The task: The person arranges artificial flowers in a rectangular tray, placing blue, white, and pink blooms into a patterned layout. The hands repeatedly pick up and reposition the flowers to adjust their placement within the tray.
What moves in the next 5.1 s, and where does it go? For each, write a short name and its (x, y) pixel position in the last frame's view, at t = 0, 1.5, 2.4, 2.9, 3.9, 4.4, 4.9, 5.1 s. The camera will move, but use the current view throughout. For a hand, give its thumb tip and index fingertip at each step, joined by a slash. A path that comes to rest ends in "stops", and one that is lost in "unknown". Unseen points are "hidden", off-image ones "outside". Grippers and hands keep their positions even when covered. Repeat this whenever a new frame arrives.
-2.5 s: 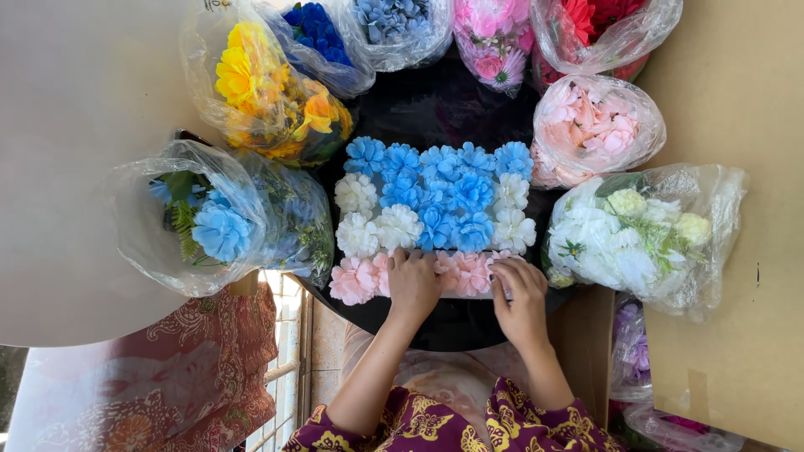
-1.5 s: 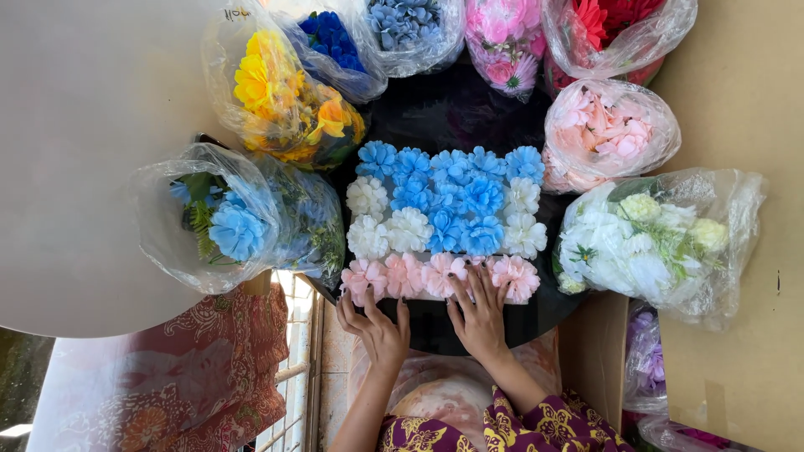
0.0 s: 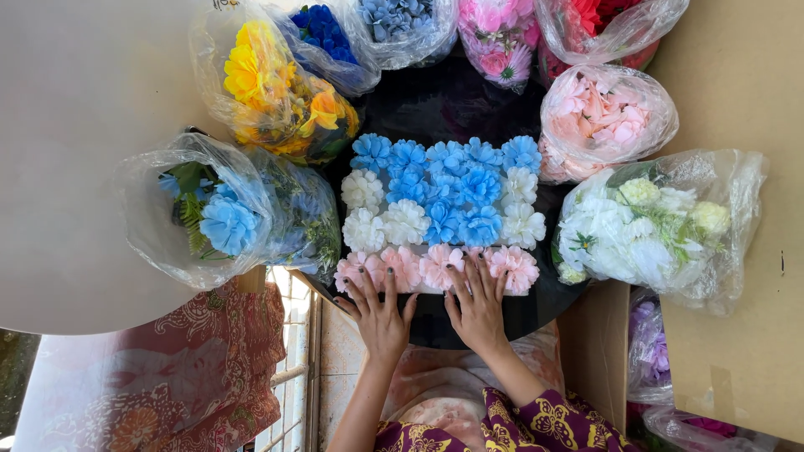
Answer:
left hand: (417, 295)/(391, 269) (471, 242)/(470, 209) (484, 242)/(475, 218) (483, 236)/(475, 211) (529, 207)/(520, 188) (535, 188)/(528, 159) (472, 155)/(438, 134) (438, 168)/(419, 157)
right hand: (447, 289)/(447, 265) (454, 298)/(464, 267) (500, 261)/(504, 244) (498, 263)/(511, 245) (489, 265)/(504, 243) stops

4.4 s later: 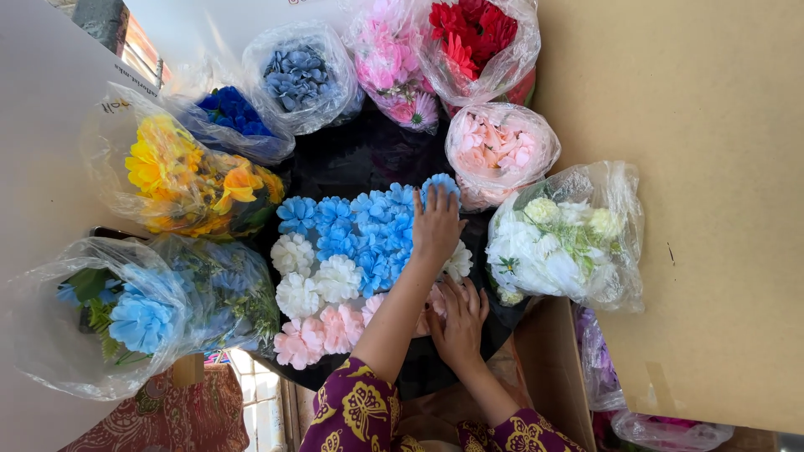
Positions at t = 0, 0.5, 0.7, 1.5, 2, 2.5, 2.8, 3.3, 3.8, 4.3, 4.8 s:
left hand: (464, 220)/(451, 194) (396, 202)/(361, 187) (367, 219)/(348, 212) (349, 236)/(348, 221) (383, 219)/(374, 218) (370, 215)/(365, 217) (364, 223)/(365, 221) (339, 212)/(340, 199) (310, 233)/(308, 204) (305, 235)/(311, 206) (311, 246)/(314, 229)

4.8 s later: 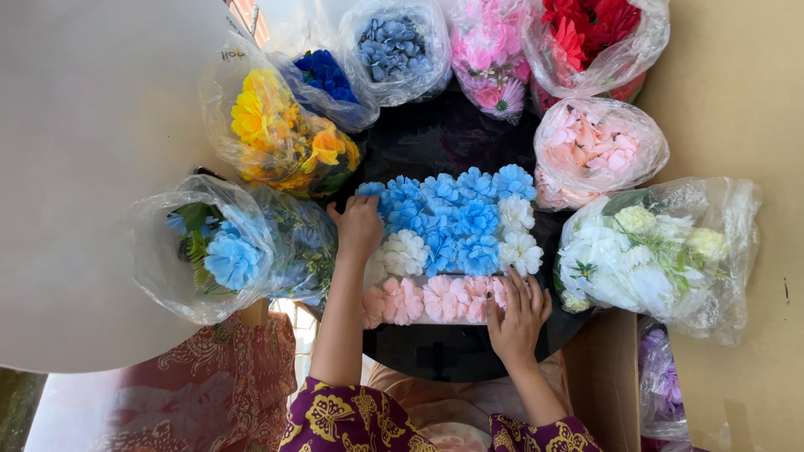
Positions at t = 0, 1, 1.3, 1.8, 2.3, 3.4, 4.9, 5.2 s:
left hand: (371, 213)/(376, 196) (374, 211)/(379, 205) (378, 247)/(382, 231) (423, 301)/(418, 276) (380, 277)/(371, 258) (371, 247)/(380, 220) (444, 225)/(445, 221) (428, 226)/(426, 210)

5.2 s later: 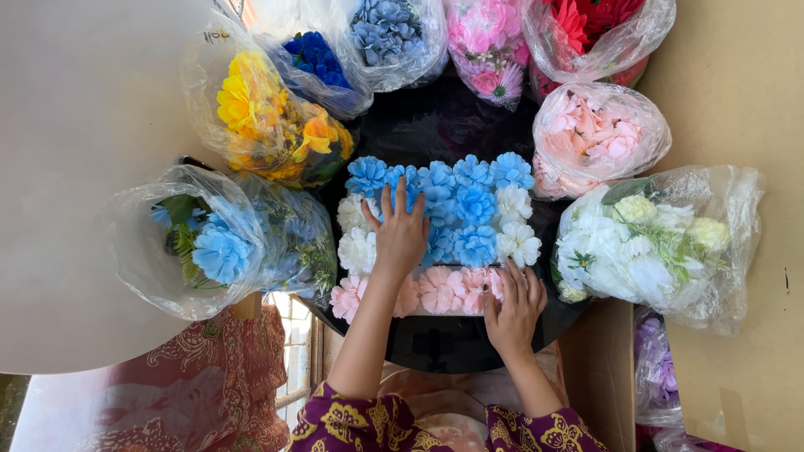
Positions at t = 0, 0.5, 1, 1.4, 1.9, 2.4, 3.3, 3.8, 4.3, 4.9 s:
left hand: (424, 215)/(422, 198) (395, 296)/(385, 278) (362, 306)/(343, 295) (402, 302)/(400, 286) (366, 307)/(362, 290) (368, 300)/(352, 281) (342, 294)/(347, 298) (342, 284)/(345, 287) (356, 284)/(348, 279) (358, 243)/(362, 231)

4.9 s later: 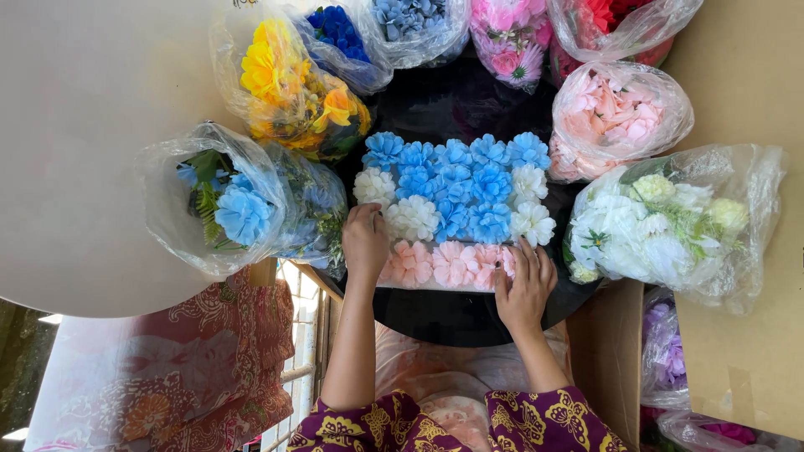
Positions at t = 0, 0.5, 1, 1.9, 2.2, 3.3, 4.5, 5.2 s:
white artificial flower: (379, 221) (384, 230) (481, 285) (481, 276) (424, 271) (416, 268) stops
pale pink artificial flower: (410, 264) (410, 264) (410, 264) (395, 262) (351, 267) (382, 217) (370, 219) (370, 219)
left hand: (375, 216)/(379, 205) (375, 227)/(374, 216) (476, 288)/(475, 266) (388, 268)/(384, 265) (347, 272)/(347, 274) (385, 214)/(371, 206) (384, 268)/(391, 257) (386, 264)/(392, 257)
right hand: (496, 268)/(509, 247) (497, 265)/(509, 247) (488, 284)/(477, 286) (490, 288)/(480, 291) (437, 280)/(427, 282) (427, 279)/(417, 280) (426, 277)/(417, 276) (421, 276)/(412, 270)

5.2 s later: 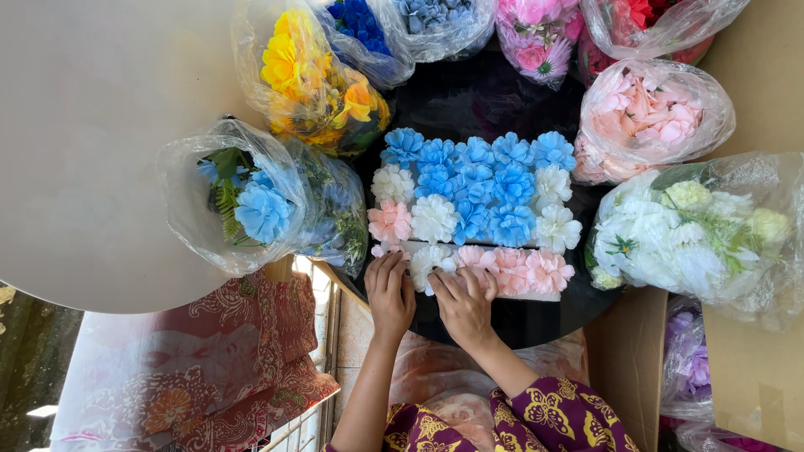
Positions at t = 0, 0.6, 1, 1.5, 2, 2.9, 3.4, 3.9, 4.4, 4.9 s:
pale pink artificial flower: (474, 260) (474, 260) (474, 260) (474, 260) (474, 260) (474, 260) (474, 260) (487, 259) (464, 301) (482, 304)
left hand: (403, 268)/(410, 260) (430, 270)/(417, 264) (431, 269)/(417, 274) (417, 264)/(406, 265) (429, 267)/(417, 267) (433, 281)/(429, 260) (440, 276)/(425, 260) (446, 284)/(448, 264) (466, 305)/(452, 278) (474, 304)/(484, 292)
right hand: (438, 280)/(430, 274) (447, 279)/(441, 268) (447, 284)/(441, 265) (439, 279)/(442, 263) (445, 279)/(439, 264) (492, 279)/(495, 268) (473, 289)/(478, 273) (499, 270)/(496, 267) (481, 307)/(474, 310) (558, 248)/(561, 229)

